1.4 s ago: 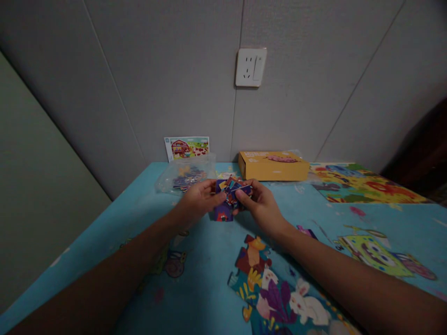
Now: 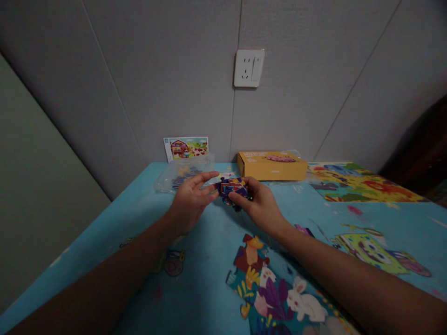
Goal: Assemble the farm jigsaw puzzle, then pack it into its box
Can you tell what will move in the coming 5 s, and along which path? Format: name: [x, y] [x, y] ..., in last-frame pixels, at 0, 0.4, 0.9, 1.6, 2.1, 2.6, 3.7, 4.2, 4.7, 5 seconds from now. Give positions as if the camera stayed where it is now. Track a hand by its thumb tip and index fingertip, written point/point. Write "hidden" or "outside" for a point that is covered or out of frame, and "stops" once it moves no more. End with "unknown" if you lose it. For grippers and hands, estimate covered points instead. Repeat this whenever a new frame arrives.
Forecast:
stack of dark purple puzzle pieces: [234, 191] [241, 184] [225, 212] [188, 175] hidden hidden hidden hidden hidden hidden
orange and maroon puzzle piece: [254, 246] [254, 246] [254, 246] [254, 246] [254, 246] [239, 242] [233, 199] [239, 188] [215, 181] [222, 193]
teal puzzle piece with yellow leaves: [243, 274] [243, 274] [243, 274] [243, 274] [243, 274] [230, 263] [222, 246] [222, 246] [221, 247] [225, 246]
left hand: [222, 196]/[220, 174] [219, 194]/[217, 174] [231, 215]/[224, 212] [192, 181]/[190, 172] [201, 190]/[198, 180] [214, 195]/[210, 193] [220, 207]/[225, 178] [224, 200]/[226, 186] [215, 187]/[211, 192] [224, 196]/[219, 199]
right hand: [230, 193]/[233, 186] [236, 186]/[240, 180] [229, 195]/[228, 210] [235, 194]/[238, 207] [259, 275]/[229, 229] [247, 259]/[240, 234] [230, 201]/[234, 201] [234, 192]/[240, 195] [224, 262]/[219, 233] [228, 267]/[225, 238]

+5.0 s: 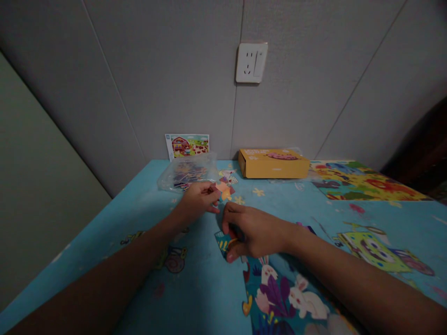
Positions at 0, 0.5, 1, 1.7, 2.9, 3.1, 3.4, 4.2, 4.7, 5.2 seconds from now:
teal puzzle piece with yellow leaves: [226, 244] [226, 203] [229, 203] [232, 209] [226, 195] [223, 189] [223, 188] [215, 186] stops
rabbit puzzle section: [295, 301] [295, 301] [295, 301] [295, 301] [261, 286] [237, 250] [237, 247] [236, 256] [232, 256] [232, 242]
magenta puzzle piece: [307, 228] [307, 228] [307, 228] hidden [292, 223] [260, 207] [261, 208] [263, 212] [263, 212] hidden
left hand: [226, 194]/[220, 197] [228, 194]/[225, 195] [228, 196]/[227, 192] [232, 196]/[229, 208] [222, 187]/[224, 198] [219, 183]/[220, 197] [219, 182]/[217, 198] [212, 176]/[208, 193] [210, 175]/[207, 191] [217, 180]/[212, 198]
right hand: [229, 265]/[226, 236] [227, 214]/[232, 201] [232, 210]/[230, 185] [229, 198]/[233, 178] [275, 310]/[244, 254] [235, 276]/[218, 232] [235, 190]/[234, 204] [209, 266]/[217, 222] [213, 244]/[213, 217] [223, 202]/[224, 203]

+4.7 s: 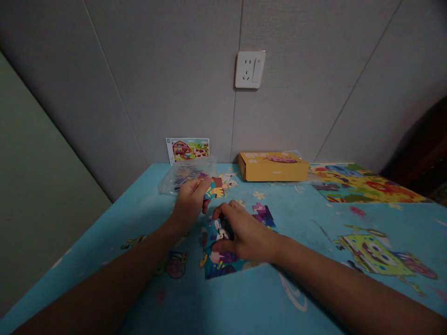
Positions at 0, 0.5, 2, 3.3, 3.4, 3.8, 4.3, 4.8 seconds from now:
rabbit puzzle section: [234, 260] [234, 246] stops
bunch of teal puzzle pieces: hidden [221, 201] [230, 210] [223, 211] [222, 210] [215, 200] [220, 197] [238, 220]
left hand: [211, 178]/[208, 195] [217, 184]/[213, 202] [237, 217]/[222, 222] [232, 220]/[222, 223] [232, 218]/[223, 221] [227, 203]/[221, 211] [229, 199]/[219, 209] [255, 239]/[248, 227]
right hand: [214, 248]/[214, 221] [224, 205]/[225, 207] [234, 193]/[235, 200] [240, 221]/[244, 218] [241, 219]/[246, 219] [238, 203]/[246, 208] [241, 183]/[240, 193] [253, 181]/[248, 188]

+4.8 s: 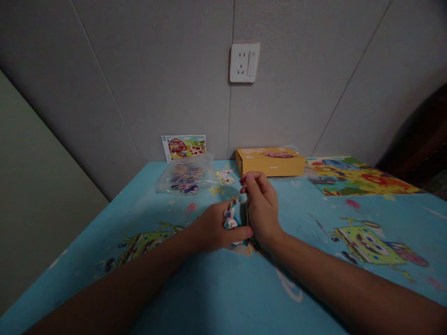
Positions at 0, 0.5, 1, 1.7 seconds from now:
bunch of teal puzzle pieces: [233, 216] [221, 188] [210, 193] [215, 200]
magenta puzzle piece: hidden [258, 208] [267, 235] [248, 258]
left hand: [250, 233]/[243, 222] [220, 197]/[219, 196] [216, 187]/[221, 179] [229, 204]/[229, 195]
right hand: [247, 177]/[243, 184] [255, 213]/[258, 198] [262, 235]/[253, 216] [244, 265]/[256, 257]

